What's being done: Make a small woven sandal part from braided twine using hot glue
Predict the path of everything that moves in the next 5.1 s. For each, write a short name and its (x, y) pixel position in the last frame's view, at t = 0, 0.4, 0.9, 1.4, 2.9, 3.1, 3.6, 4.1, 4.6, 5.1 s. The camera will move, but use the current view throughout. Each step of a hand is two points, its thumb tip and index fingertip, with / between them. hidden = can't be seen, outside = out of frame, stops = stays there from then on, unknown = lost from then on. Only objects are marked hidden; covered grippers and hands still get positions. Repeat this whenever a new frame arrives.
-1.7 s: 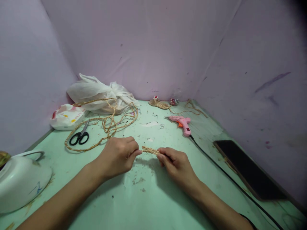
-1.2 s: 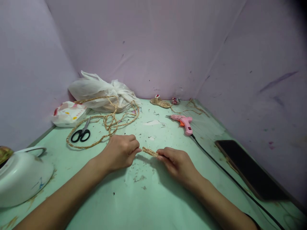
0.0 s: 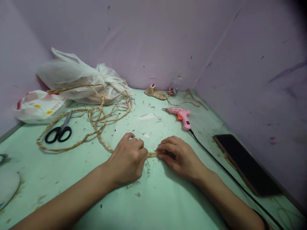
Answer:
braided twine: (152, 155) (153, 154) (152, 152) (151, 152) (141, 153) (142, 153) (144, 153) (150, 153) (154, 153) (149, 154)
left hand: (145, 155)/(144, 159) (146, 155)/(144, 159) (147, 154)/(145, 157) (147, 151)/(145, 156) (131, 154)/(127, 162) (133, 153)/(131, 155) (137, 155)/(137, 159) (141, 156)/(143, 152) (141, 151)/(144, 158) (143, 151)/(145, 159)
right hand: (159, 155)/(157, 153) (162, 152)/(159, 153) (158, 154)/(154, 151) (157, 152)/(154, 154) (149, 154)/(146, 155) (149, 154)/(146, 155) (149, 154)/(146, 155) (163, 154)/(160, 152) (166, 151)/(162, 155) (155, 153)/(153, 156)

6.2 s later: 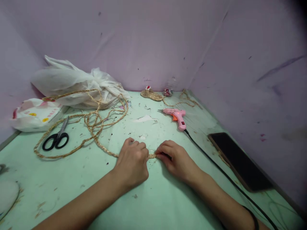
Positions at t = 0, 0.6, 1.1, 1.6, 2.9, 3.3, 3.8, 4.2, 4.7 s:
left hand: (145, 156)/(146, 162) (146, 157)/(147, 162) (146, 156)/(150, 159) (145, 156)/(147, 160) (145, 155)/(147, 152) (135, 149)/(141, 144) (141, 157)/(144, 158) (140, 154)/(142, 156) (142, 156)/(143, 159)
right hand: (158, 155)/(155, 156) (157, 155)/(153, 158) (162, 153)/(160, 155) (161, 151)/(160, 151) (164, 141)/(161, 141) (173, 136)/(168, 133) (152, 156)/(149, 154) (152, 157)/(149, 156) (152, 158)/(151, 157)

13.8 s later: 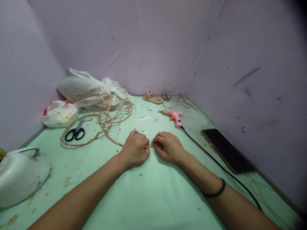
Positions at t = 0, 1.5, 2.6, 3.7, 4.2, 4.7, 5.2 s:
braided twine: (151, 146) (147, 148) (146, 151) (131, 149) (131, 106) (139, 141) (136, 145)
left hand: (147, 147)/(146, 149) (144, 149)/(145, 148) (142, 149)/(143, 154) (122, 142)/(122, 135) (109, 38)/(113, 44) (145, 142)/(143, 150) (141, 143)/(139, 148)
right hand: (157, 147)/(154, 146) (151, 149)/(148, 149) (150, 150)/(146, 153) (146, 162)/(142, 163) (151, 146)/(147, 148) (150, 149)/(147, 150) (149, 150)/(145, 148)

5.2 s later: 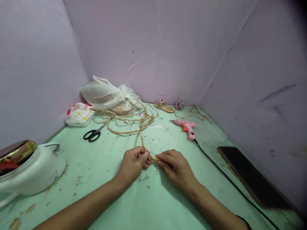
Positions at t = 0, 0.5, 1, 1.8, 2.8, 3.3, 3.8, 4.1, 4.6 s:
braided twine: (146, 153) (151, 153) (140, 138) (142, 144) (147, 141) stops
pink hot glue gun: (187, 126) (187, 126) (184, 125) (185, 139) (179, 145) stops
left hand: (152, 152)/(149, 157) (152, 150)/(147, 150) (140, 137)/(139, 140) (142, 139)/(142, 144) (146, 143)/(145, 150) (149, 142)/(147, 149) (149, 142)/(147, 149) (149, 142)/(147, 150) (146, 143)/(145, 149)
right hand: (159, 161)/(155, 158) (175, 144)/(173, 141) (184, 131)/(187, 133) (185, 153)/(180, 150) (182, 155)/(177, 156) (181, 155)/(178, 157) (181, 155)/(180, 160) stops

